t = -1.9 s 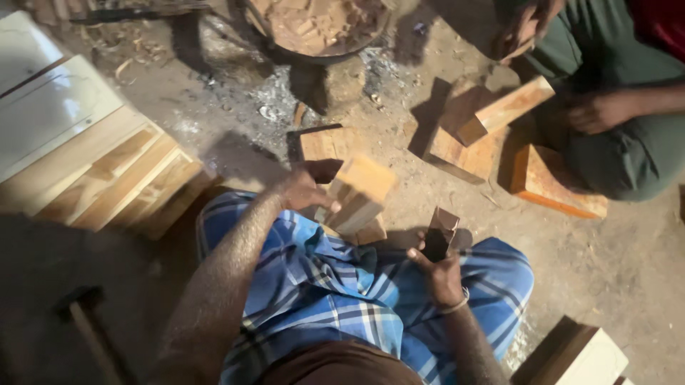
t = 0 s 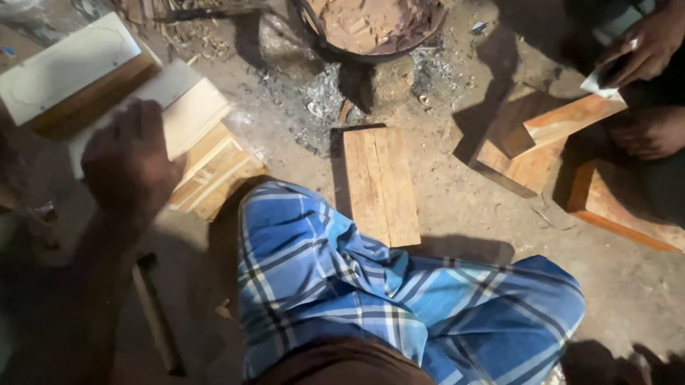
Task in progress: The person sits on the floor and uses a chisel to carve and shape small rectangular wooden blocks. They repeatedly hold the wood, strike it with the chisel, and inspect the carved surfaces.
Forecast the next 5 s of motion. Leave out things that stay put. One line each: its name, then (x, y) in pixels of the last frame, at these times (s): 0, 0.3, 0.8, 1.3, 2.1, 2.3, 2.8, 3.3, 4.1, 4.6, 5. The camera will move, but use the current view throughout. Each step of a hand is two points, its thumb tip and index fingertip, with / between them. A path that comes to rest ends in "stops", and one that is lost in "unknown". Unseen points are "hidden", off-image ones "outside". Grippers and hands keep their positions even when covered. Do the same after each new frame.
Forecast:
putty knife with dark handle: hidden (589, 262) (463, 141) (429, 173) (380, 217) (366, 231) (407, 197) (437, 183) (424, 167) (441, 179) (458, 67)
small two-tone wooden drawer with white front: (166, 115) (341, 167) (377, 203) (370, 199) (394, 196) (393, 192) (392, 196) (388, 198) (389, 197) (387, 200) (377, 180)
left hand: (191, 149)/(156, 108) (323, 167)/(319, 147) (377, 202)/(363, 166) (380, 203)/(352, 190) (357, 191)/(360, 190) (359, 189)/(362, 186) (358, 191)/(359, 196) (358, 189)/(359, 196) (359, 187)/(361, 191) (355, 191)/(358, 194) (375, 210)/(359, 186)
right hand: (654, 335)/(665, 322) (602, 282)/(583, 261) (474, 158)/(468, 146) (370, 52)/(372, 51) (378, 243)/(382, 218) (371, 245)/(370, 230) (412, 221)/(411, 207) (437, 194)/(440, 184) (445, 186)/(437, 170) (463, 198)/(445, 182) (459, 95)/(458, 84)

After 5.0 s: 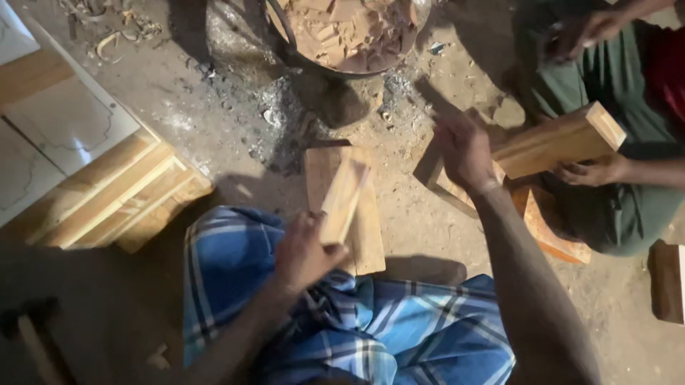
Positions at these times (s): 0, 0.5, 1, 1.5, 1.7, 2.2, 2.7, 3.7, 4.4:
putty knife with dark handle: (433, 99) (398, 145) (369, 182) (373, 229) (373, 241) (390, 243) (397, 275) (377, 201) (432, 266)
small two-tone wooden drawer with white front: (342, 203) (346, 206) (346, 210) (344, 210) (343, 210) (343, 208) (353, 214) (354, 217) (374, 221)
left hand: (343, 239)/(326, 213) (346, 227)/(340, 199) (340, 219)/(326, 198) (339, 218)/(325, 197) (340, 216)/(324, 195) (343, 212)/(326, 191) (361, 214)/(365, 173) (331, 241)/(336, 212) (363, 247)/(365, 198)
right hand: (432, 128)/(431, 116) (369, 52)/(370, 56) (374, 203)/(373, 188) (389, 254)/(373, 230) (385, 276)/(377, 260) (390, 268)/(385, 252) (404, 305)/(403, 284) (391, 233)/(382, 218) (433, 283)/(435, 257)

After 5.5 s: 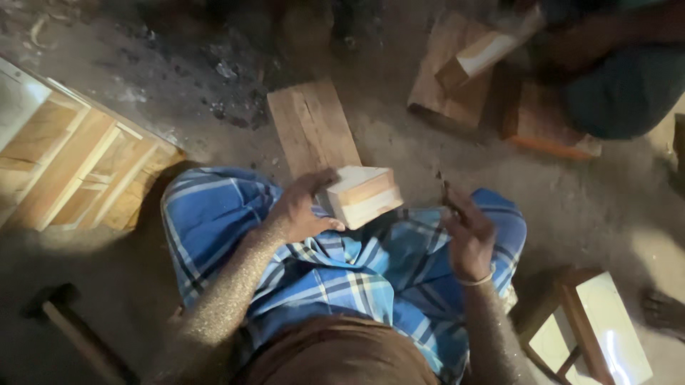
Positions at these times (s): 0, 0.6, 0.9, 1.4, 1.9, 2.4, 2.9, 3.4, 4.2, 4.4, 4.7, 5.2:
putty knife with dark handle: (446, 194) (402, 171) (371, 127) (411, 187) (356, 135) (357, 150) (415, 189) (343, 106) (393, 161) (389, 144) (382, 118) (369, 67)
small two-tone wooden drawer with white front: (361, 195) (352, 159) (353, 160) (354, 158) (335, 152) (335, 150) (331, 147) (323, 151) (322, 145) (339, 148) (346, 151) (344, 147)
left hand: (338, 226)/(329, 166) (365, 194)/(349, 139) (366, 197)/(338, 135) (367, 196)/(346, 142) (342, 151)/(322, 135) (335, 152)/(324, 141) (337, 160)/(355, 128) (308, 184)/(311, 139) (331, 141)/(284, 116) (352, 133)/(303, 118) (354, 184)/(311, 120) (351, 180)/(312, 122)
right hand: (445, 214)/(448, 192) (408, 190)/(403, 165) (404, 158)/(383, 140) (440, 229)/(421, 210) (363, 154)/(362, 131) (375, 180)/(366, 160) (414, 216)/(417, 191) (361, 133)/(346, 119) (405, 187)/(397, 166) (363, 53)/(355, 33) outside (388, 64)/(369, 55)

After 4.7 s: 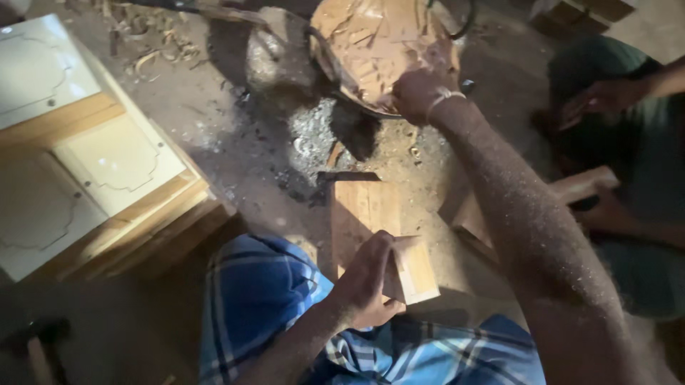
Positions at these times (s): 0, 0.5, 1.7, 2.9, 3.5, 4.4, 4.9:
putty knife with dark handle: (448, 249) (453, 206) (464, 315) (433, 312) (478, 359) (489, 358) (495, 358)
small two-tone wooden drawer with white front: (407, 269) (406, 264) (387, 298) (393, 277) (410, 361) outside outside
small yellowish wooden drawer with white front: (45, 83) (45, 83) hidden hidden hidden (180, 166) (368, 255)
left hand: (402, 300)/(384, 233) (399, 294)/(381, 232) (376, 320)/(372, 264) (398, 313)/(378, 245) (390, 305)/(415, 301) (190, 193)/(158, 138) (362, 262)/(364, 246)
right hand: (401, 100)/(406, 104) (475, 214)/(453, 194) (467, 343)/(471, 321) (463, 361)/(444, 327) outside/(447, 362) unknown

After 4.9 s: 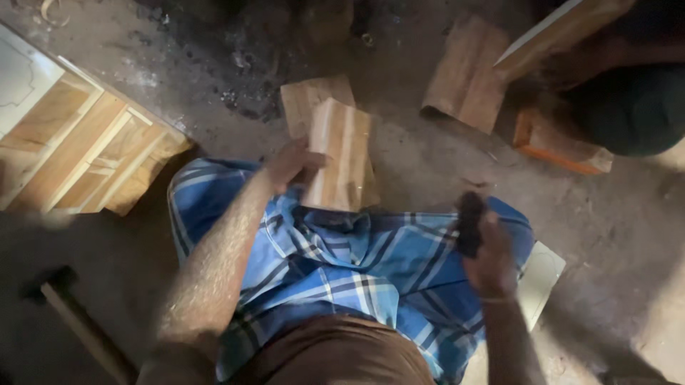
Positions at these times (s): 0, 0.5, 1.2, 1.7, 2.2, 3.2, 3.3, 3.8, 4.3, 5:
putty knife with dark handle: (470, 217) (341, 182) (380, 143) (351, 185) (358, 182) (368, 96) (366, 94) (406, 200) (364, 152) (348, 88)
small yellowish wooden drawer with white front: (338, 156) (354, 150) (353, 155) (355, 150) (354, 152) (348, 147) (349, 148) (349, 146) (339, 151) (338, 148)
left hand: (324, 158)/(329, 146) (341, 144)/(341, 136) (341, 148)/(342, 140) (341, 148)/(340, 138) (342, 144)/(340, 135) (343, 145)/(333, 121) (339, 143)/(333, 124) (366, 151)/(342, 106) (310, 175)/(326, 139) (312, 175)/(322, 136)
right hand: (492, 217)/(469, 203) (355, 215)/(352, 190) (391, 158)/(386, 142) (345, 192)/(366, 182) (349, 209)/(353, 189) (376, 118)/(374, 102) (384, 130)/(376, 112) (412, 227)/(409, 202) (367, 132)/(363, 144) (371, 118)/(355, 98)

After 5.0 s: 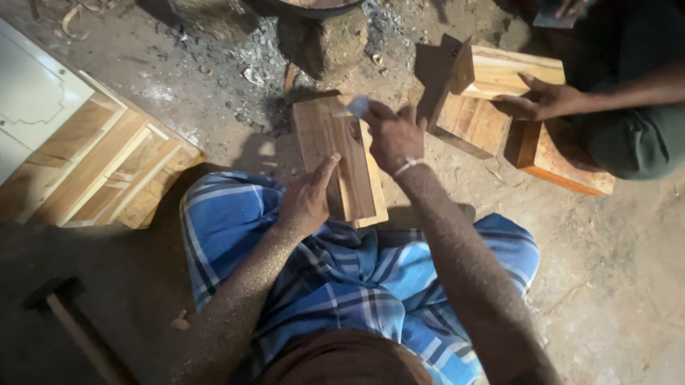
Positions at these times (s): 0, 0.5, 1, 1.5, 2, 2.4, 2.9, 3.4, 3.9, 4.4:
putty knife with dark handle: (360, 108) (392, 214) outside (378, 31) (393, 128) (415, 187) (449, 207) (415, 187) (405, 174) (417, 188)
small yellowish wooden drawer with white front: (349, 166) (351, 166) (374, 165) (369, 163) (361, 155) (363, 158) (369, 211) (372, 175) (372, 177) (345, 164)
left hand: (322, 190)/(334, 154) (354, 160)/(319, 124) (375, 199)/(335, 132) (370, 194)/(336, 132) (365, 190)/(329, 124) (368, 194)/(327, 126) (349, 248)/(360, 170) (378, 213)/(362, 150) (377, 214)/(356, 147) (352, 156)/(336, 151)
right hand: (381, 137)/(366, 118) (420, 231)/(411, 208) outside (393, 51)/(387, 35) (408, 156)/(393, 134) (432, 218)/(413, 192) (452, 226)/(452, 202) (421, 202)/(419, 179) (437, 212)/(407, 186) (417, 214)/(418, 186)

